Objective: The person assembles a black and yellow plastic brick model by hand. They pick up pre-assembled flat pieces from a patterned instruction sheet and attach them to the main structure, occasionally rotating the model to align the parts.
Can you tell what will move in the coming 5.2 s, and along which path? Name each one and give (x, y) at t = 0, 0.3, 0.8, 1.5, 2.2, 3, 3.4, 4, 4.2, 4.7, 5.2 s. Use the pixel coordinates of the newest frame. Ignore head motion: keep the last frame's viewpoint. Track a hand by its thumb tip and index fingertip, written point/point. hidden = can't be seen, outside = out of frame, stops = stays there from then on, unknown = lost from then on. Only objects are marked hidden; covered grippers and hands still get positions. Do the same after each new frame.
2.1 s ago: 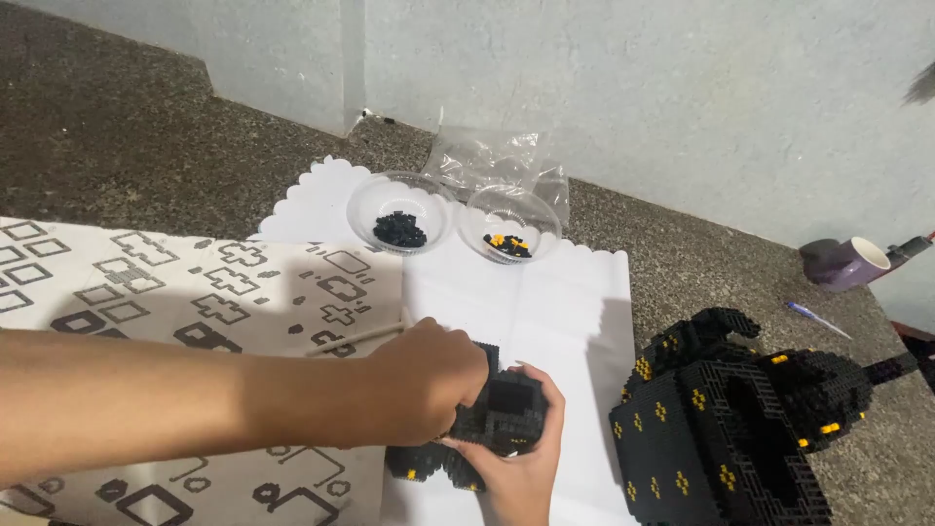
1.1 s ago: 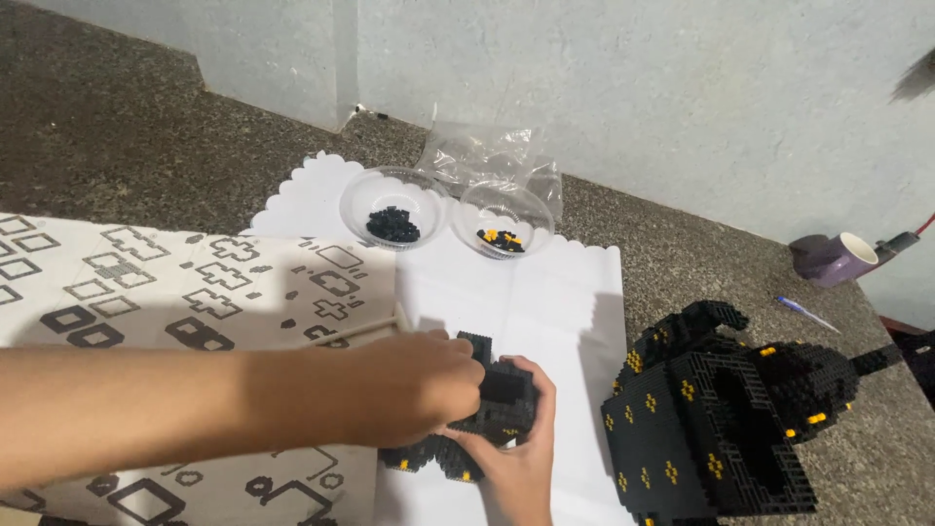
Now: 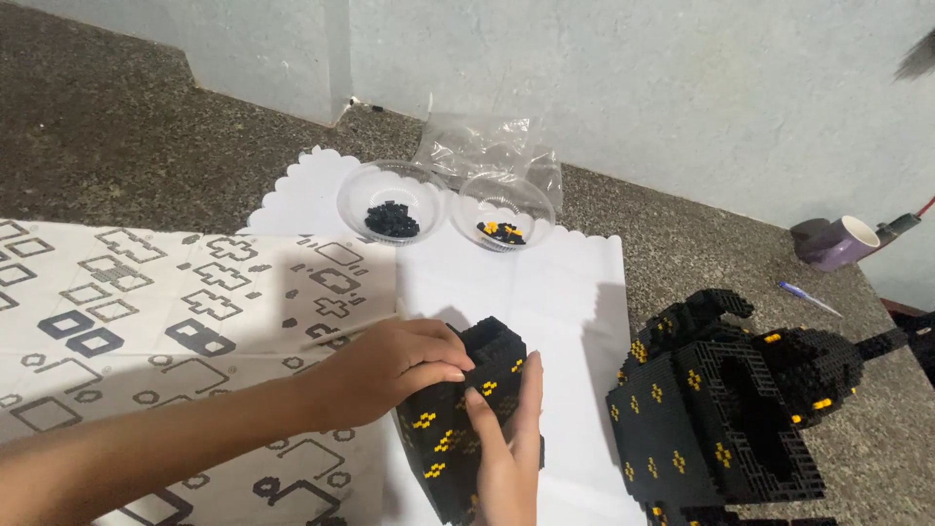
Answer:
small black and yellow brick model: (465, 409) (465, 412) (471, 406) (472, 421) (477, 422) (501, 428) (501, 441) (480, 450) (482, 459) (474, 456) (483, 440)
black zigzag brick strip: hidden hidden hidden hidden hidden hidden hidden (513, 363) (484, 363) (413, 366) (346, 384)
left hand: (455, 369)/(467, 378) (456, 373)/(465, 382) (458, 377)/(469, 387) (475, 396)/(472, 400) (478, 400)/(481, 402) (505, 428)/(493, 418) (512, 447)/(496, 443) (448, 386)/(463, 374) (441, 396)/(445, 376) (412, 383)/(420, 374) (476, 384)/(469, 382)
right hand: (476, 395)/(532, 357) (474, 393)/(535, 358) (473, 400)/(527, 359) (514, 397)/(557, 354) (508, 406)/(548, 359) (531, 423)/(558, 373) (527, 441)/(558, 383) (512, 461)/(581, 419) (505, 477)/(583, 425) (503, 424)/(501, 374) (515, 410)/(524, 369)

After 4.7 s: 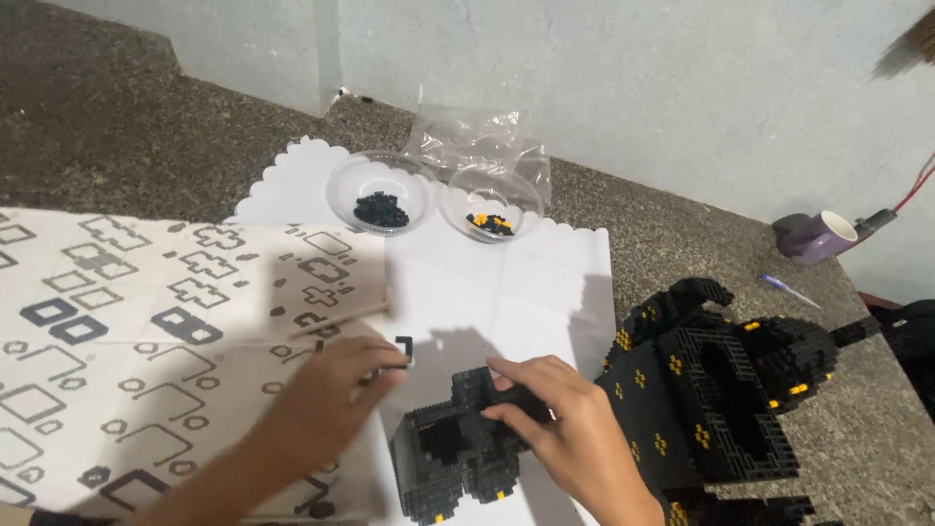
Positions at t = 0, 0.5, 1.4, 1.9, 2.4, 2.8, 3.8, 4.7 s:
small black and yellow brick model: (460, 443) (469, 427) (466, 411) (497, 383) (515, 339) stops
black cross-shaped brick frame: hidden hidden (492, 338) (363, 329) (355, 339) (357, 341) (389, 400) (443, 406)
black zigzag brick strip: (400, 355) (333, 370) (333, 370) (333, 370) (333, 370) (333, 370) hidden hidden
left hand: (399, 373)/(408, 365) (462, 373)/(455, 371) (475, 345)/(465, 335) (347, 345)/(344, 342) (341, 340)/(340, 340) (324, 324)/(338, 318) (363, 387)/(369, 376) (395, 404)/(395, 372)
right hand: (488, 412)/(486, 363) (500, 397)/(509, 357) (509, 365)/(529, 324) (518, 413)/(546, 339) (524, 363)/(596, 285) (393, 375)/(403, 342) (443, 401)/(442, 380) (486, 402)/(493, 383)

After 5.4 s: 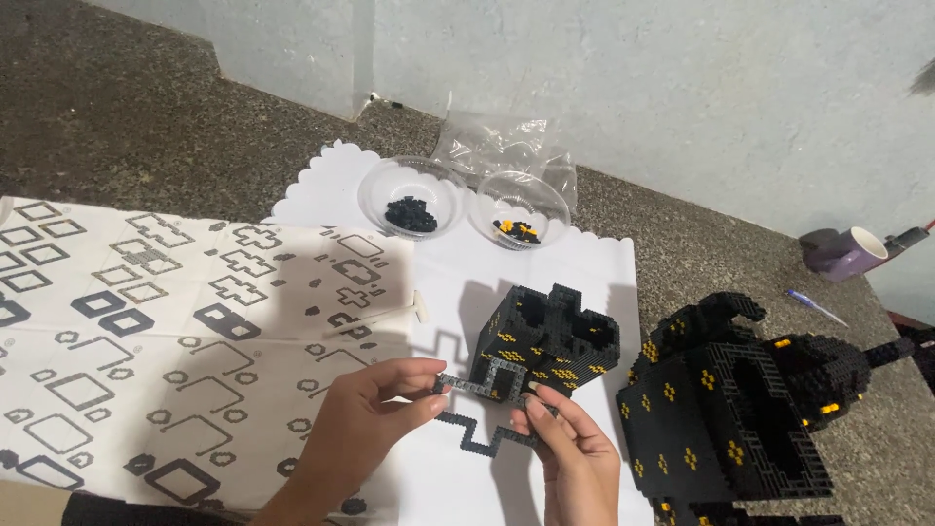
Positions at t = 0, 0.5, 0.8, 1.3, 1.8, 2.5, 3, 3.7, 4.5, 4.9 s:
black cross-shaped brick frame: (488, 406) (487, 407) (490, 407) (485, 413) (480, 415) (480, 432) (478, 434) (468, 430) (445, 418) (455, 423)
small white mallet: (386, 316) (386, 316) (386, 316) (386, 316) (386, 316) (386, 316) (386, 316) (386, 316) (402, 340) (463, 393)
left hand: (442, 403)/(443, 368) (445, 405)/(448, 370) (446, 406)/(449, 370) (442, 379)/(446, 396) (429, 376)/(437, 369) (500, 420)/(505, 403) (496, 417)/(498, 405) (470, 413)/(485, 409) (403, 388)/(415, 376) (422, 421)/(448, 389)
right hand: (531, 408)/(539, 388) (535, 407)/(542, 387) (535, 406)/(543, 386) (535, 413)/(543, 390) (547, 411)/(526, 390) (528, 417)/(502, 394) (521, 412)/(497, 388) (503, 415)/(485, 393) (464, 456)/(491, 406) (466, 454)/(497, 408)

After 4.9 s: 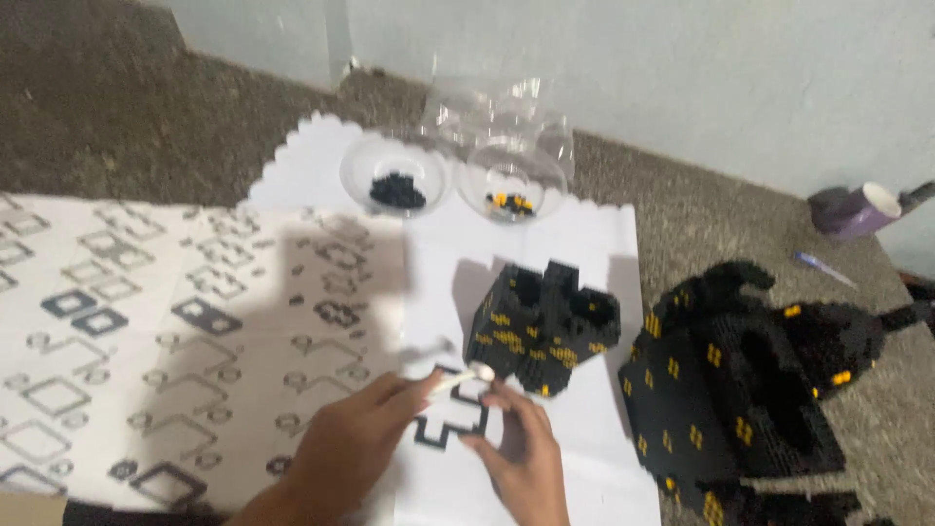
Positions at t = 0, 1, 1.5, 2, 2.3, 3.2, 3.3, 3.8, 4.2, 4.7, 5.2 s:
small black and yellow brick model: (542, 326) (542, 326) (542, 326) (542, 326) (542, 326) (542, 326) (542, 326) (542, 326) (542, 326) (542, 326) (532, 358)
black cross-shaped brick frame: (450, 408) (444, 402) (443, 403) (442, 402) (443, 402) (441, 405) (442, 403) (438, 403) (452, 404) (520, 275) (524, 293)
small white mallet: (450, 383) (390, 407) (420, 422) (442, 422) (394, 358) (369, 357) (370, 370) (359, 347) (327, 327) (304, 346) (304, 346)
left hand: (413, 410)/(438, 375) (355, 445)/(369, 403) (391, 454)/(423, 421) (410, 453)/(427, 420) (351, 414)/(380, 370) (336, 396)/(354, 353) (344, 407)/(366, 369) (325, 393)/(346, 352) (337, 363)/(347, 338) (475, 305)/(484, 250) (482, 323)/(489, 267)
right hand: (463, 439)/(493, 391) (465, 434)/(484, 397) (460, 442)/(485, 393) (461, 443)/(485, 394) (466, 439)/(485, 399) (467, 435)/(483, 402) (465, 436)/(483, 397) (461, 439)/(480, 395) (469, 449)/(498, 405) (601, 339)/(653, 281) (557, 377)/(612, 322)

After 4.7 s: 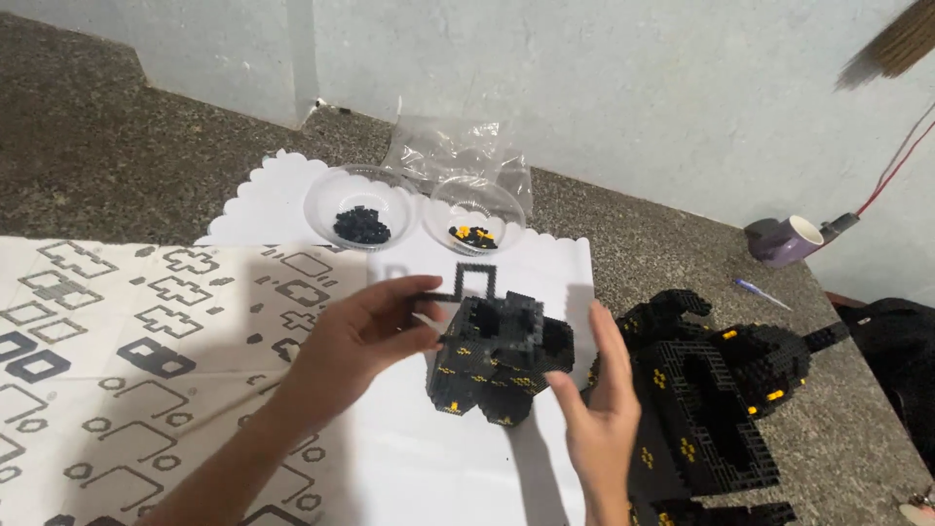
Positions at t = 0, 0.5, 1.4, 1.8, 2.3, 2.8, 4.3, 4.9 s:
small black and yellow brick model: (497, 362) (488, 391) (497, 397) (497, 397) (497, 397) (497, 397) (516, 396) (513, 397)
black cross-shaped brick frame: (475, 313) (480, 329) (516, 353) (511, 353) (507, 354) (498, 357) (513, 356) (516, 368)
left hand: (433, 342)/(441, 289) (440, 359)/(447, 305) (463, 396)/(456, 345) (494, 396)/(504, 370) (475, 337)/(486, 310) (462, 334)/(478, 313) (503, 403)/(523, 367) (509, 411)/(525, 380)
right hand: (552, 371)/(598, 315) (514, 409)/(565, 353) (585, 344)/(571, 311) (551, 330)/(543, 314) (548, 337)/(540, 321) (538, 347)/(534, 335) (541, 427)/(576, 365) (535, 423)/(568, 365)

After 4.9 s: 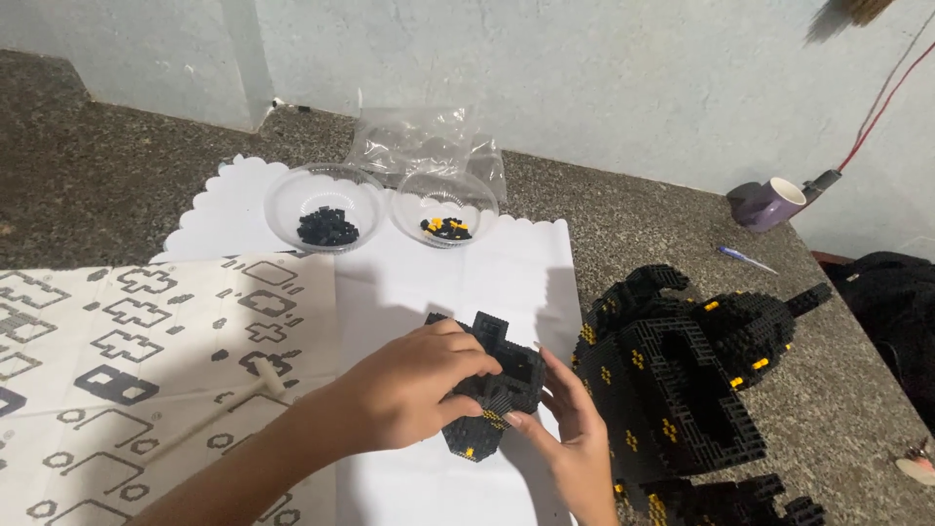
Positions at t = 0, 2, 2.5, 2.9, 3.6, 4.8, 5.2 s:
black cross-shaped brick frame: (485, 362) (352, 493) (401, 505) (402, 492) (399, 470) (405, 440) (402, 360)
small white mallet: (234, 402) (154, 369) stops
left hand: (479, 408)/(496, 374) (164, 402)/(171, 384) (351, 500)/(356, 487) (348, 481)/(351, 483) (337, 484)/(339, 474) (431, 516)/(444, 488) (445, 410)/(461, 404)
right hand: (511, 416)/(543, 353) (401, 496)/(406, 476) unknown

